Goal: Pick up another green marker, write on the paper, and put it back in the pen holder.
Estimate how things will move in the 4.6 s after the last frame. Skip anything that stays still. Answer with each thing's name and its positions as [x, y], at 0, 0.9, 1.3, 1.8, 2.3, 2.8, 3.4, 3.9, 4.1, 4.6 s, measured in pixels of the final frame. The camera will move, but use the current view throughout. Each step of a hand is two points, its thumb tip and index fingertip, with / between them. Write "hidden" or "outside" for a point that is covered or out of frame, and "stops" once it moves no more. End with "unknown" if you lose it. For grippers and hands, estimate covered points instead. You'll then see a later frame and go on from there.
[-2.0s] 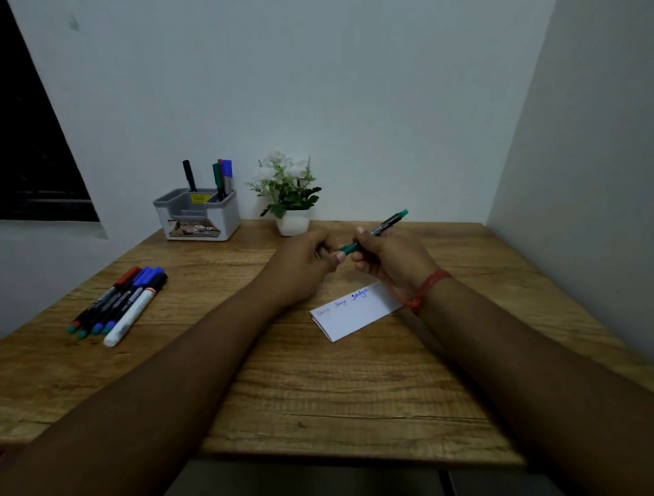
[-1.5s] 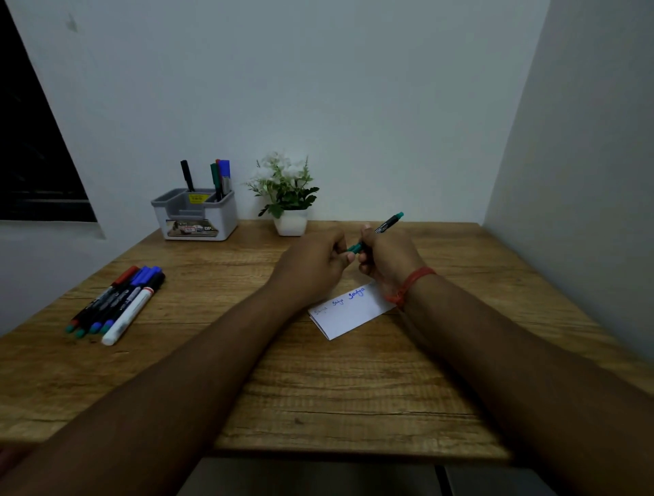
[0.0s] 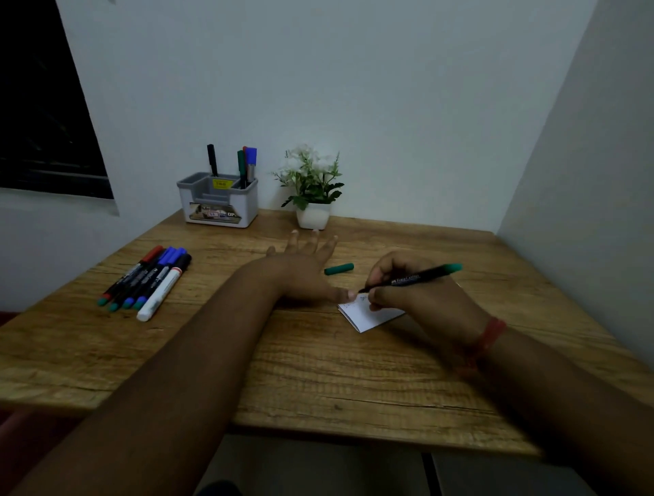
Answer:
black marker with green end: [414, 278] [402, 286] [402, 284] [403, 284] [405, 284] [409, 282] [424, 269] [425, 221] [418, 234] [425, 226]
green marker cap: [339, 269] [339, 269] [339, 269] [339, 269] [339, 269] [339, 269] [339, 269] [344, 268] [346, 266] [355, 249]
left hand: [354, 296]/[336, 234] [353, 301]/[333, 240] [352, 301]/[333, 241] [352, 301]/[333, 240] [352, 302]/[333, 241] [353, 302]/[334, 242] [351, 302]/[334, 242] [342, 260]/[331, 232] [344, 268]/[342, 256] [346, 247]/[351, 244]
right hand: [374, 294]/[371, 286] [365, 304]/[367, 307] [365, 301]/[367, 304] [368, 301]/[370, 304] [370, 300]/[371, 301] [374, 297]/[373, 299] [386, 282]/[384, 283] [390, 235]/[394, 226] [389, 245]/[385, 239] [391, 230]/[392, 234]

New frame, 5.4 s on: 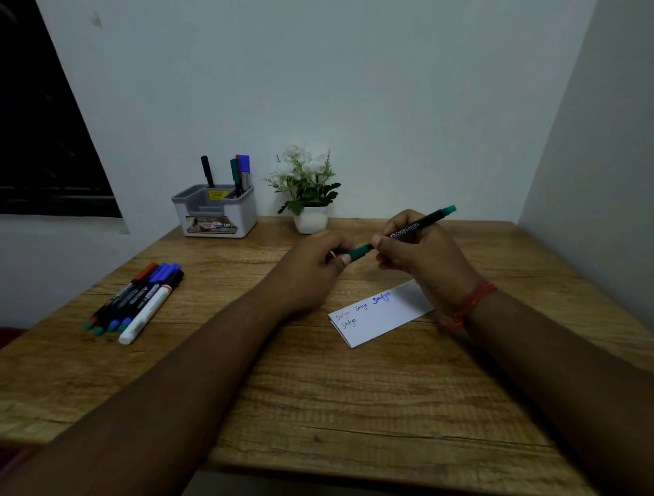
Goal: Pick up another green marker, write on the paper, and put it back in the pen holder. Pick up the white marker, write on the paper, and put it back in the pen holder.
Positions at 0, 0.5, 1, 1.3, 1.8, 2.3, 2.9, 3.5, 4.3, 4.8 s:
black marker with green end: [406, 231] [380, 218] [354, 216] [275, 201] [215, 157] [215, 175] stops
green marker cap: [359, 253] [364, 268] [351, 258] [294, 236] hidden hidden [207, 165] stops
white marker: [148, 311] [148, 311] [148, 311] [148, 311] [148, 311] [148, 311] [147, 312] [191, 306] [372, 231] [393, 222]
black marker cap: [175, 278] [175, 278] [175, 278] [175, 278] [175, 278] [175, 278] [173, 279] [241, 259] [338, 230] [356, 249]
left hand: [348, 252]/[356, 248] [361, 260]/[377, 255] [295, 242]/[285, 209] [180, 233]/[161, 199] [164, 240]/[152, 212] [167, 240]/[155, 212] [179, 260]/[164, 263] [232, 256]/[217, 263] [324, 224]/[331, 229] [354, 252]/[363, 250]
right hand: [373, 242]/[384, 239] [359, 239]/[368, 243] [342, 224]/[343, 235] [273, 214]/[275, 209] [216, 137]/[222, 141] [212, 155]/[208, 131] [167, 224]/[170, 201] [292, 289]/[293, 273] [375, 236]/[374, 231] [365, 238]/[366, 238]

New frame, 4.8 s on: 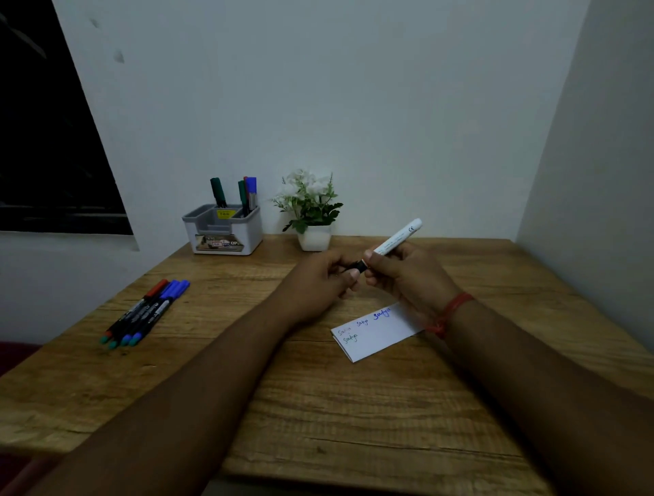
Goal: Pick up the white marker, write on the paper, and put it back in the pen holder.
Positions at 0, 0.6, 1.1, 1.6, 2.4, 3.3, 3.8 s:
white marker: [391, 242] [401, 244] [411, 241] [409, 243] [421, 237] [405, 301] [401, 306]
black marker cap: [357, 267] [368, 264] [385, 260] [382, 262] [343, 291] [334, 291] [334, 291]
left hand: [355, 270]/[364, 268] [377, 265]/[369, 266] [369, 256]/[361, 249] [380, 265]/[377, 260] [347, 275]/[339, 264] [358, 322]/[336, 256] [358, 323]/[334, 257]
right hand: [365, 256]/[367, 256] [384, 242]/[382, 252] [398, 235]/[397, 250] [387, 240]/[386, 254] [412, 231]/[405, 248] [381, 317]/[379, 317] [374, 319]/[378, 322]

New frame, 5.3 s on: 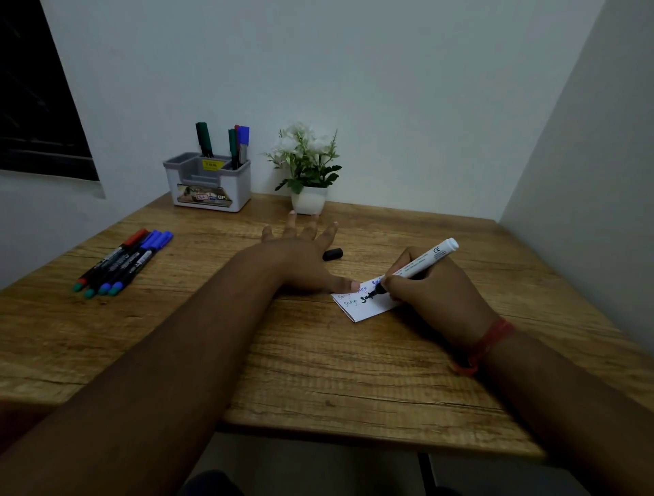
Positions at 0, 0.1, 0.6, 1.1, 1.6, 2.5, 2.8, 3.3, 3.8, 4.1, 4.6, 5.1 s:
white marker: [415, 267] [417, 266] [426, 262] [438, 254] [442, 189] [422, 216] [413, 222] [415, 215] [392, 205] [307, 189] [212, 117] [211, 141]
black marker cap: [332, 255] [332, 255] [332, 255] [332, 255] [342, 250] [360, 241] [369, 240] [370, 234] [367, 236] [323, 227] [233, 103] hidden
left hand: [357, 287]/[335, 221] [357, 287]/[335, 221] [357, 288]/[336, 222] [358, 289]/[337, 221] [344, 249]/[332, 216] [354, 232]/[364, 235] [360, 233]/[369, 237] [365, 221]/[373, 242] [340, 220]/[326, 198] [250, 202]/[235, 161] [183, 203]/[163, 170] [179, 204]/[159, 173]
right hand: [383, 280]/[390, 283] [385, 279]/[392, 281] [392, 276]/[396, 279] [405, 266]/[410, 274] [408, 198]/[414, 196] [390, 222]/[393, 226] [382, 230]/[391, 228] [387, 226]/[396, 224] [375, 209]/[374, 214] [312, 212]/[311, 206] [233, 105]/[233, 107] [221, 127]/[217, 112]

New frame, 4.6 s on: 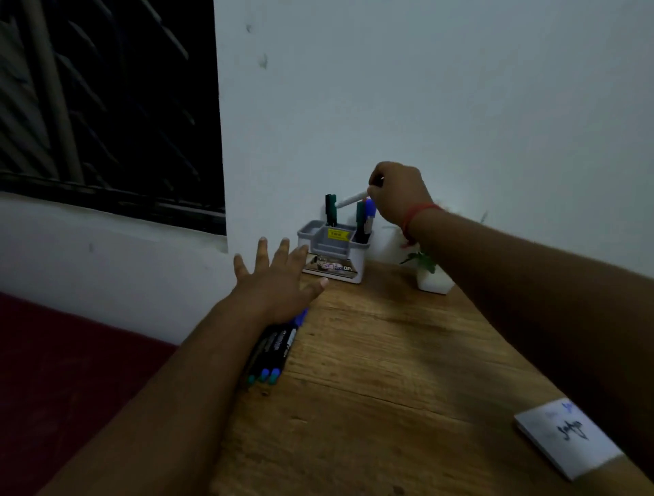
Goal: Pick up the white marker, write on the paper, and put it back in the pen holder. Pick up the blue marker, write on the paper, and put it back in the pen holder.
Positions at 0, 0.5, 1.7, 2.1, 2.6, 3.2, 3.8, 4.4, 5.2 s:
white marker: [359, 196] [344, 214] [337, 224] stops
black marker cap: [378, 183] hidden [335, 212] stops
black marker with blue end: [287, 346] [287, 346] [418, 344] [602, 318] [629, 335] [628, 334] [630, 337] outside outside
blue marker cap: [300, 318] [300, 318] [432, 283] [532, 275] [542, 332] [546, 335] [525, 345] [516, 361] [516, 361]
left hand: [326, 279]/[304, 243] [320, 279]/[298, 244] [436, 284]/[415, 295] [527, 258]/[527, 290] [534, 335]/[534, 335] [558, 344]/[543, 337] [536, 355]/[522, 344] [527, 369]/[482, 293] [554, 409]/[495, 312]
right hand: [377, 184]/[374, 185] [353, 200]/[350, 186] [514, 354]/[513, 340] [572, 322]/[568, 314] [594, 311]/[605, 309] [565, 314]/[567, 324] [582, 314]/[592, 330] [611, 313]/[621, 312] [613, 415]/[618, 418]

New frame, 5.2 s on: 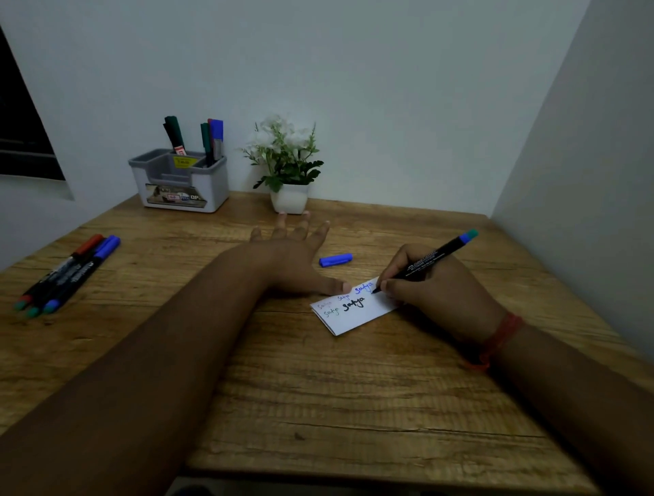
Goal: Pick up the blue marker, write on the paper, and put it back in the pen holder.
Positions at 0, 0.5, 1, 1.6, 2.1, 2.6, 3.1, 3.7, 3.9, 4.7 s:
black marker with blue end: [428, 261] [427, 260] [426, 259] [429, 260] [434, 256] [440, 251] [441, 205] [433, 214] [434, 212] [415, 220]
blue marker cap: [335, 260] [335, 260] [335, 260] [335, 260] [335, 260] [335, 260] [342, 258] [339, 242] [346, 233] [365, 236]
left hand: [349, 289]/[326, 221] [351, 289]/[327, 221] [350, 290]/[329, 220] [350, 290]/[329, 220] [350, 290]/[330, 220] [350, 290]/[329, 220] [342, 249]/[335, 219] [336, 243]/[341, 238] [343, 237]/[347, 231] [362, 239]/[365, 234]
right hand: [385, 284]/[384, 285] [386, 284]/[385, 286] [386, 283]/[387, 285] [389, 280]/[390, 283] [394, 277]/[393, 281] [401, 273]/[400, 274] [400, 219]/[401, 211] [396, 216]/[396, 222] [397, 213]/[398, 221] [375, 229]/[387, 231]

